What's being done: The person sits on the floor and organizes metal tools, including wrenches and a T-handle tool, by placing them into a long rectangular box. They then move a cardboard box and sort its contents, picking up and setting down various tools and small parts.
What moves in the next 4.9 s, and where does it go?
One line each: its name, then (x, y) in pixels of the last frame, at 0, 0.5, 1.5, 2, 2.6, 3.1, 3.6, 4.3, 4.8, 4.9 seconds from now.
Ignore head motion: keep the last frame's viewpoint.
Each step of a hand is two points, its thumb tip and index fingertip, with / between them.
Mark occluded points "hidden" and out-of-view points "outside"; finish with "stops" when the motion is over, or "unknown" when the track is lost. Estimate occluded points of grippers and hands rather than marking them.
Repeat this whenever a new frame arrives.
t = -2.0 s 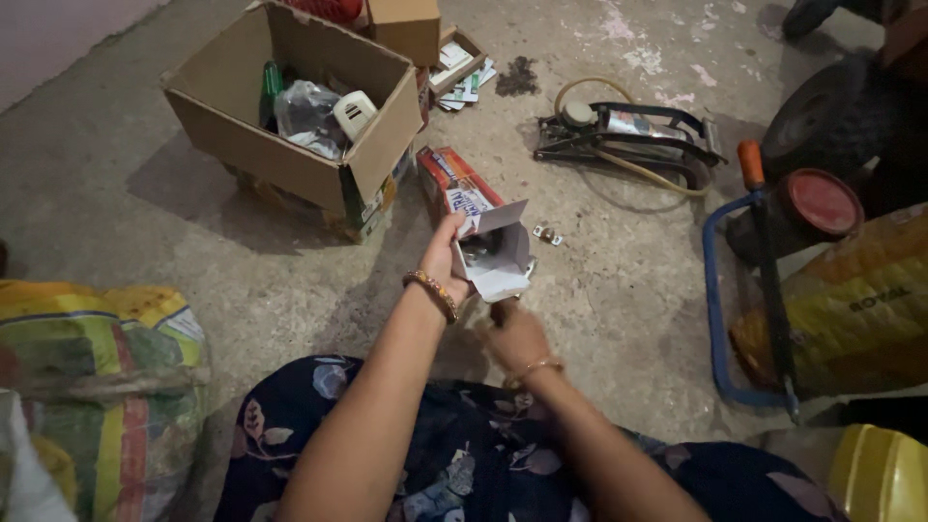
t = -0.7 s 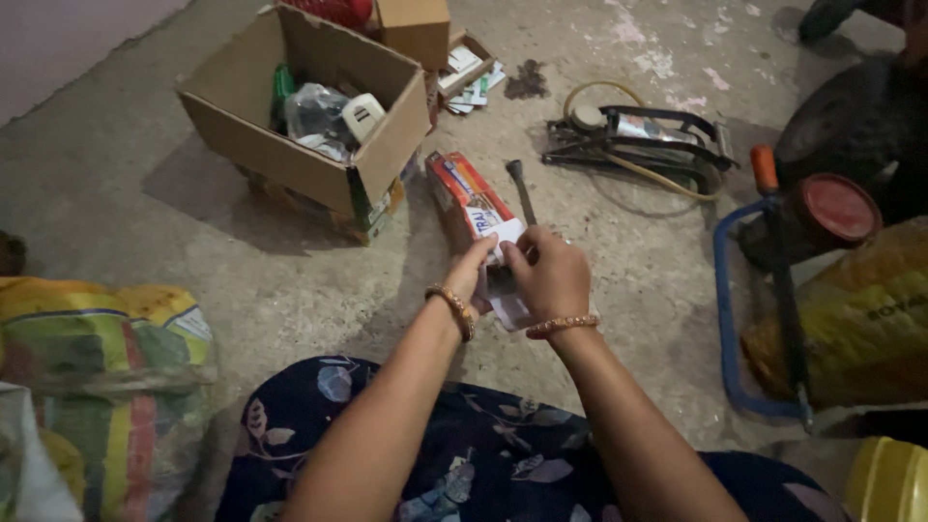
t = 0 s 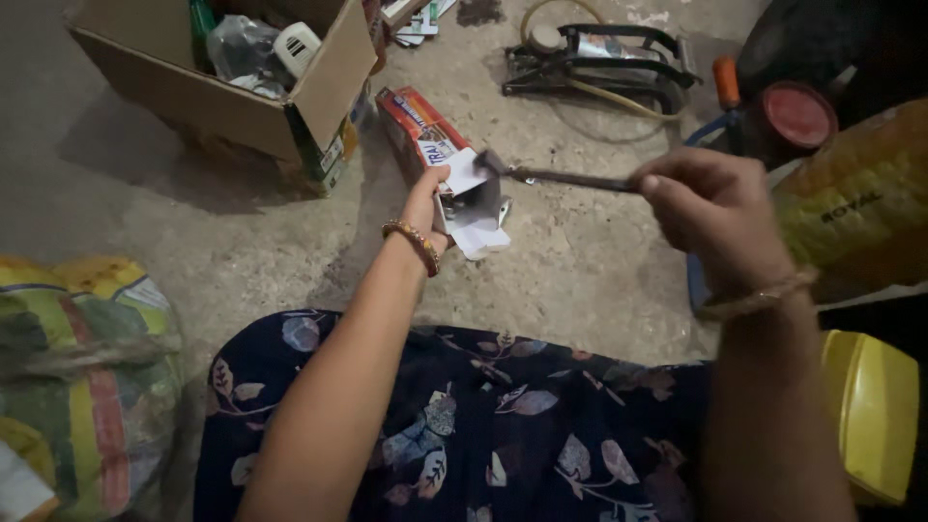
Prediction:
long red Natraj box: (438, 157) (440, 147) (439, 138) (434, 138) (432, 140) (432, 140) (434, 133) (429, 135) (435, 151) (433, 152)
long dark metal rod tool: (566, 178) (541, 187) (488, 189) (492, 201) (459, 207) (482, 193) (467, 169) (446, 171) hidden hidden
left hand: (445, 166)/(470, 165) (441, 145)/(468, 147) (437, 137)/(465, 138) (431, 138)/(464, 142) (427, 133)/(459, 138) (416, 124)/(455, 132) (405, 116)/(449, 124) (426, 144)/(460, 148) (439, 167)/(463, 178) (436, 171)/(462, 180)
right hand: (648, 187)/(634, 182) (585, 201)/(579, 191) (492, 234)/(491, 219) (506, 253)/(501, 248) (480, 278)/(473, 263) (499, 255)/(497, 246) (483, 224)/(478, 212) (448, 191)/(453, 166) (491, 169)/(505, 170) (533, 149)/(538, 160)

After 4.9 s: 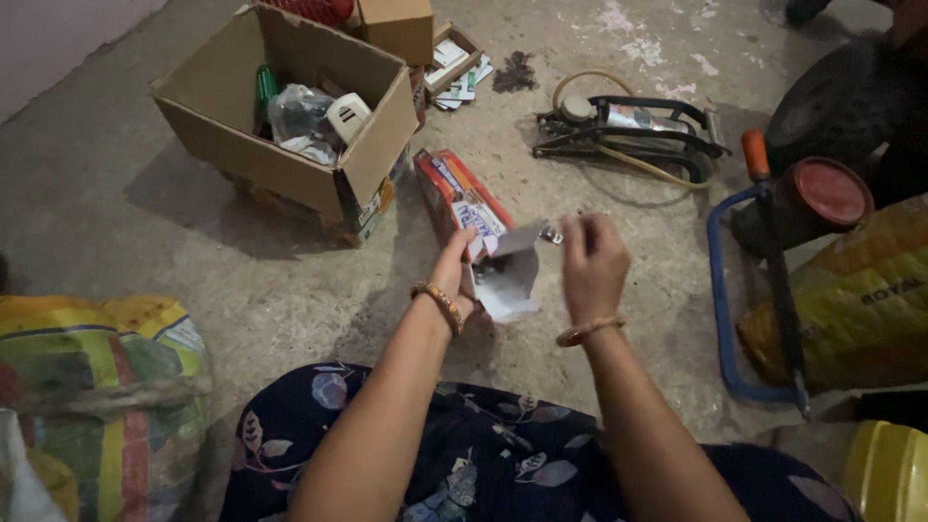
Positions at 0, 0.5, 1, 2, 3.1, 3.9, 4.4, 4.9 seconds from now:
long red Natraj box: (470, 215) (469, 233) (482, 226) (487, 227) (477, 221) (479, 225) (471, 230) (464, 228)
left hand: (471, 233)/(494, 241) (481, 253)/(499, 265) (474, 244)/(495, 258) (505, 289)/(462, 224) (495, 277)/(450, 210) (459, 227)/(492, 259) (483, 251)/(489, 260) (478, 238)/(491, 259)
right hand: (567, 222)/(570, 232) (495, 272)/(484, 275) (534, 255)/(509, 271) (525, 266)/(510, 262) (529, 301)/(506, 247) (522, 275)/(517, 263) (537, 272)/(509, 273) (490, 311)/(499, 265)

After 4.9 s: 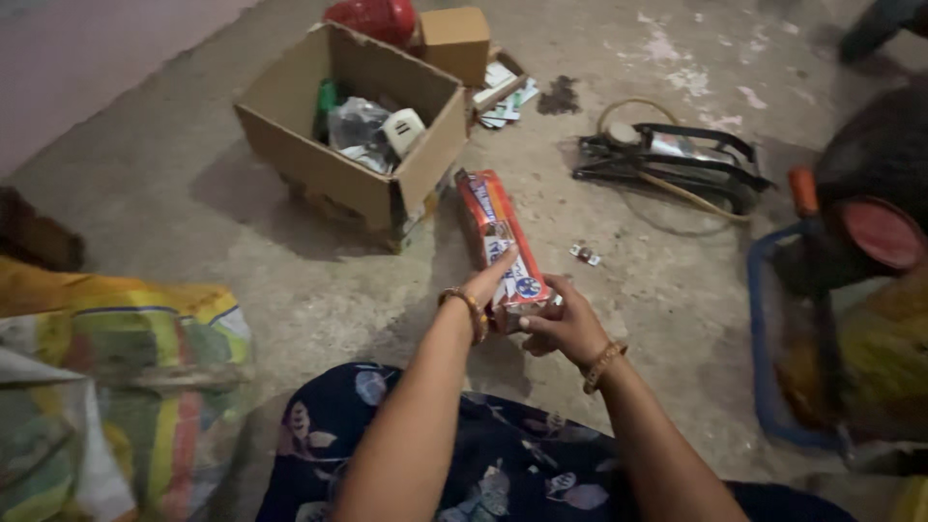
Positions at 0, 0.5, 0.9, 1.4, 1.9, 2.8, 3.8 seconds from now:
long red Natraj box: (500, 241) (518, 231) (460, 163) (60, 327) (130, 357) (72, 390) (98, 350)
left hand: (515, 251)/(526, 272) (528, 266)/(524, 271) (462, 247)/(457, 219) (41, 411)/(58, 381) (114, 423)/(92, 419) (167, 382)/(92, 363) (563, 303)/(563, 293)
right hand: (524, 323)/(535, 279) (508, 336)/(533, 267) (440, 352)/(474, 246) outside/(74, 358) (154, 458)/(109, 403) (437, 257)/(428, 233) (579, 261)/(576, 250)

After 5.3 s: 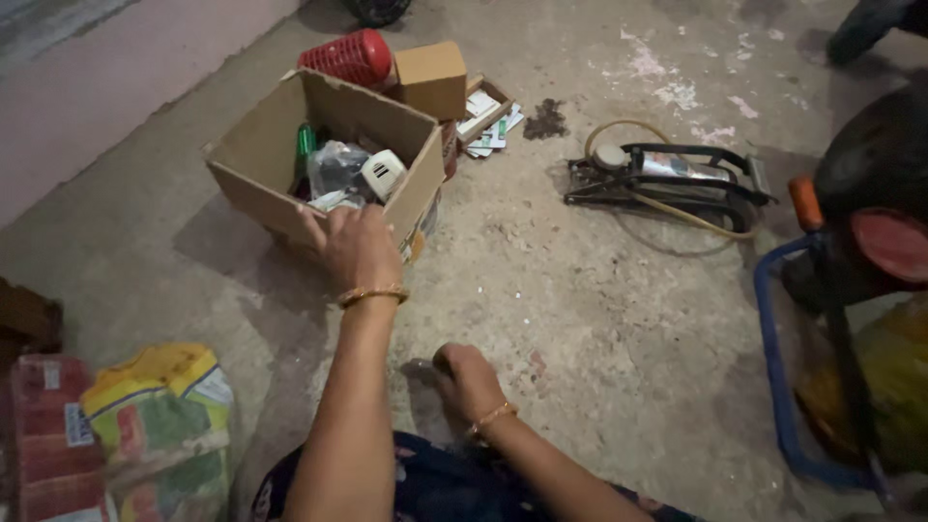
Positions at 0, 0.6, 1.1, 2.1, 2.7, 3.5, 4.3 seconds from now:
short shiny metal tube: (422, 365) (398, 375) (412, 361) hidden hidden (423, 386) (423, 386)
large open cardboard box: (331, 167) (420, 230) (527, 269) (525, 301) (524, 294) (536, 307) (527, 307)
white plastic device with slots: (383, 173) (383, 173) (383, 173) (581, 300) (738, 285) (687, 394) (687, 394)
clear plastic bag of small parts: (336, 167) (336, 167) (336, 167) (336, 167) (336, 167) (526, 271) (618, 235)
left hand: (389, 222)/(381, 221) (519, 270)/(519, 271) (625, 363)/(619, 351) (491, 277)/(474, 262) (513, 301)/(499, 245) (504, 279)/(512, 265) (498, 275)/(499, 246)
right hand: (436, 373)/(439, 363) (417, 393)/(414, 385) (420, 392)/(416, 383) (592, 314)/(580, 265) (735, 298)/(755, 291) (556, 298)/(550, 255) (618, 276)/(629, 242)

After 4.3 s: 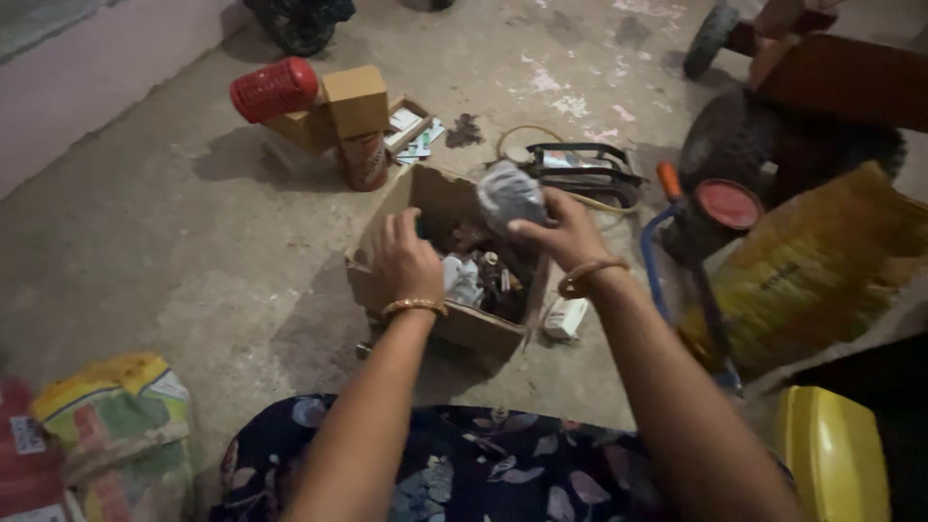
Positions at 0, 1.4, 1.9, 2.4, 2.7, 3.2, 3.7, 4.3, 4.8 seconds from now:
clear plastic bag of small parts: (510, 197) (606, 291) stops
small thin screwdriver: hidden hidden (534, 180) (641, 187) (572, 274) hidden hidden (569, 336) (569, 336)
white crumpled bag: (461, 280) (461, 280) (461, 280) (461, 280) (461, 280) (452, 277) (451, 240) (605, 208) (646, 259)
left hand: (420, 238)/(417, 213) (427, 240)/(430, 231) (420, 243)/(419, 216) (429, 245)/(435, 235) (428, 252)/(434, 239) (432, 263)/(436, 252) (433, 264)/(437, 255) (433, 264)/(438, 256) (447, 270)/(446, 268)
right hand: (512, 227)/(519, 202) (510, 271)/(500, 258) (552, 208)/(553, 203) (605, 238)/(610, 242) (579, 290)/(593, 297) (467, 299)/(433, 257) (461, 246)/(463, 232) (648, 208)/(643, 200) (649, 267)/(655, 255)

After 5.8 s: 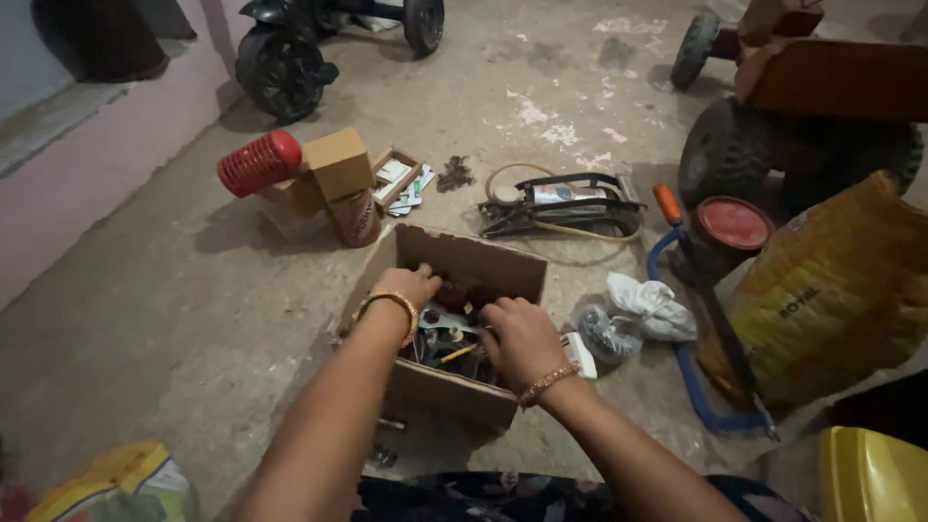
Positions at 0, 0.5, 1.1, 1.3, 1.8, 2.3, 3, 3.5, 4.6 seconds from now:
green-handled screwdriver: (395, 283) (392, 275) (488, 253) (554, 283) (552, 339) (556, 375) hidden hidden hidden
left hand: (416, 298)/(427, 287) (416, 296)/(415, 292) (511, 278)/(524, 261) (530, 303)/(570, 266) (480, 340)/(470, 296) (488, 343)/(491, 331) (422, 289)/(423, 295) (434, 306)/(432, 310) (429, 319)/(430, 315)
right hand: (485, 335)/(488, 325) (483, 334)/(485, 329) (526, 313)/(560, 274) (562, 296)/(564, 288) (565, 351)/(562, 334) (576, 297)/(569, 273) (515, 311)/(513, 301) (503, 314)/(497, 304) (502, 319)/(498, 306)

